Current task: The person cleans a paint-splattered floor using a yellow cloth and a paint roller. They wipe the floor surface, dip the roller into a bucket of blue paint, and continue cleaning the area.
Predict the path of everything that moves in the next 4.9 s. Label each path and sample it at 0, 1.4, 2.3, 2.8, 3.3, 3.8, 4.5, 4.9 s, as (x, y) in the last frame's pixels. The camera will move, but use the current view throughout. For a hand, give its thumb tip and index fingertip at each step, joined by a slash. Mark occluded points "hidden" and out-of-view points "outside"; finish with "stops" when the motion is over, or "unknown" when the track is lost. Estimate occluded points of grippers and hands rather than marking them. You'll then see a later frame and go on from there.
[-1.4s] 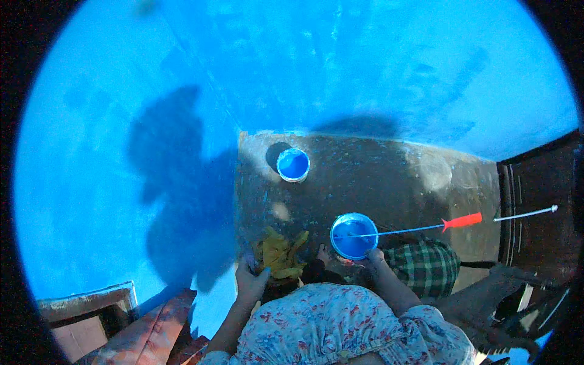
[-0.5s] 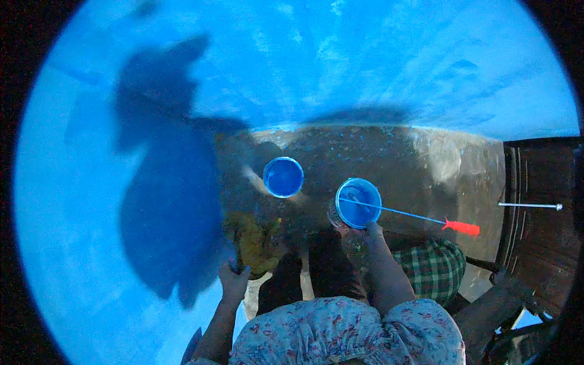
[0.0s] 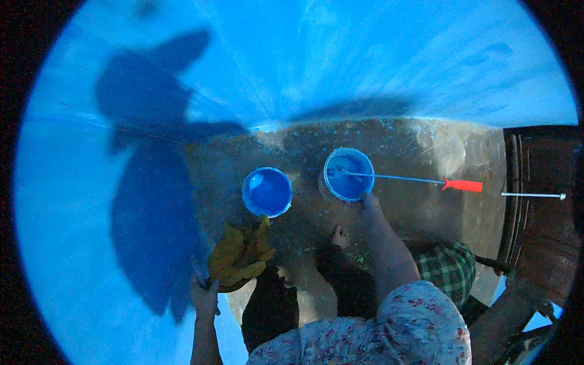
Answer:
paint bucket with red label: (348, 176) (336, 165) stops
paint roller with red handle: (407, 179) (301, 195) (325, 227) (313, 234) stops
yellow cloth: (240, 255) (239, 226) (243, 224) stops
scraper with green handle: (200, 276) (215, 205) (218, 199) (222, 199) stops
paintbrush: (339, 171) (336, 166) (336, 166) (334, 154) (340, 158) (350, 164) (344, 157) (344, 157)
left hand: (217, 284)/(206, 278) (227, 211)/(222, 205) (228, 207)/(224, 200) (232, 210)/(227, 202) stops
right hand: (358, 192)/(356, 188) (366, 163)/(376, 161) (366, 191)/(373, 191) (342, 158)/(343, 155) (348, 156)/(351, 151) (351, 163)/(361, 158) (345, 160)/(349, 148) (344, 158)/(351, 150)

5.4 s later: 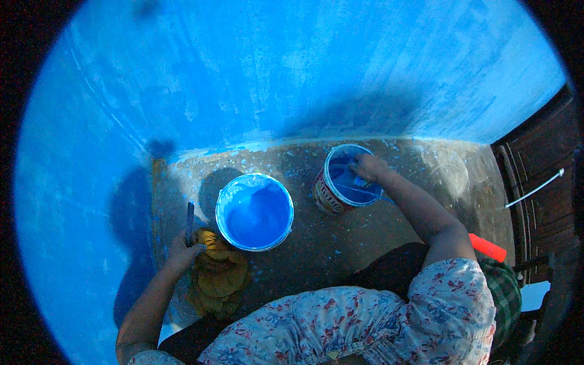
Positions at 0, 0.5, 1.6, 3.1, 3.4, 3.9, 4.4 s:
scraper with green handle: (190, 231) (193, 230) (195, 231) (203, 226) (210, 222) (209, 222) (205, 223)
paintbrush: (356, 170) (353, 175) (345, 172) (367, 175) (374, 173) (379, 175) (380, 180)
left hand: (204, 247)/(200, 236) (206, 249)/(201, 238) (208, 249)/(199, 243) (215, 242)/(207, 237) (220, 236)/(213, 233) (224, 232)/(218, 225) (218, 230)/(215, 228)
right hand: (348, 169)/(355, 162) (351, 181)/(354, 170) (344, 177)/(350, 175) (359, 173)/(358, 172) (363, 172)/(361, 171) (370, 168)/(370, 171) (377, 182)/(367, 167)

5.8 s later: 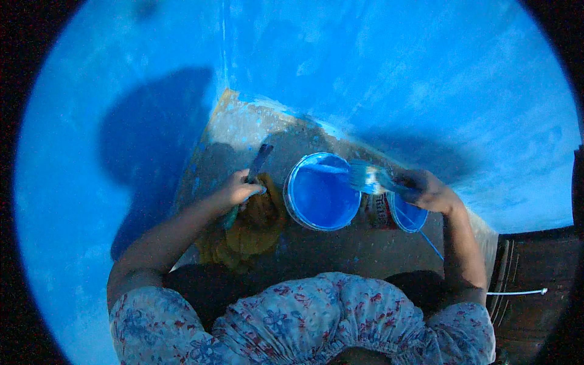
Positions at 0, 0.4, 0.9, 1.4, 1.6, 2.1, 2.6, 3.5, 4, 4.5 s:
scraper with green handle: (251, 177) (254, 179) (256, 179) (256, 178) (252, 179) (253, 181) (260, 180) (279, 177) (283, 176) (272, 194)
paintbrush: (378, 180) (317, 179) (343, 185) (365, 183) (330, 188) (314, 200) (311, 177) (317, 196) (353, 190) (352, 192)
left hand: (263, 190)/(257, 181) (265, 190)/(259, 182) (264, 190)/(256, 179) (267, 191)/(261, 181) (265, 193)/(258, 179) (264, 194)/(258, 187) (269, 193)/(263, 188) (290, 184)/(290, 179) (299, 186)/(276, 176) (302, 187)/(282, 177)
right hand: (406, 194)/(398, 180) (328, 183)/(329, 179) (361, 185)/(357, 172) (395, 184)/(391, 174) (355, 188)/(354, 182) (330, 195)/(326, 191) (319, 187)/(320, 186) (324, 199)/(323, 196) (382, 188)/(377, 183) (373, 207)/(374, 193)

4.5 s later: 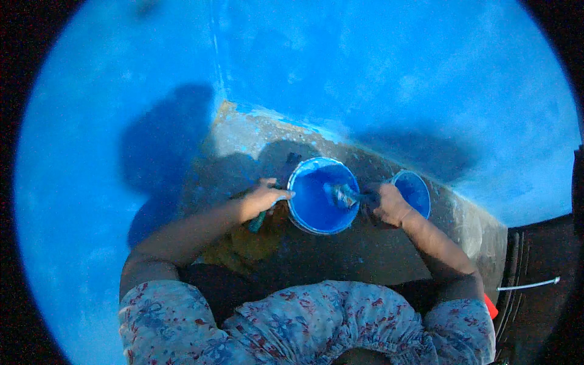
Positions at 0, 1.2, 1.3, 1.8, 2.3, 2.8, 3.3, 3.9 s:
white bucket of blue paint: (323, 195) (273, 173) stops
yellow cloth: (248, 240) (237, 239) (236, 241) (245, 239) (249, 241) (255, 242) (254, 243) (249, 241)
scraper with green handle: (268, 203) (226, 177) (223, 179) (215, 203) (229, 206) (235, 205) (236, 206) (232, 202)
paintbrush: (348, 195) (299, 178) (297, 175) (303, 182) (305, 162) (242, 103) (240, 68) (233, 90)
left hand: (296, 194)/(277, 186) (241, 180)/(239, 178) (239, 179)/(238, 177) (227, 206)/(216, 198) (242, 219)/(230, 206) (244, 221)/(233, 208) (241, 222)/(230, 209) (238, 214)/(225, 198)
right hand: (370, 209)/(371, 194) (329, 193)/(326, 185) (328, 192)/(325, 184) (332, 190)/(332, 182) (334, 172)/(333, 166) (261, 108)/(262, 104) (254, 73)/(255, 70) (246, 89)/(246, 86)

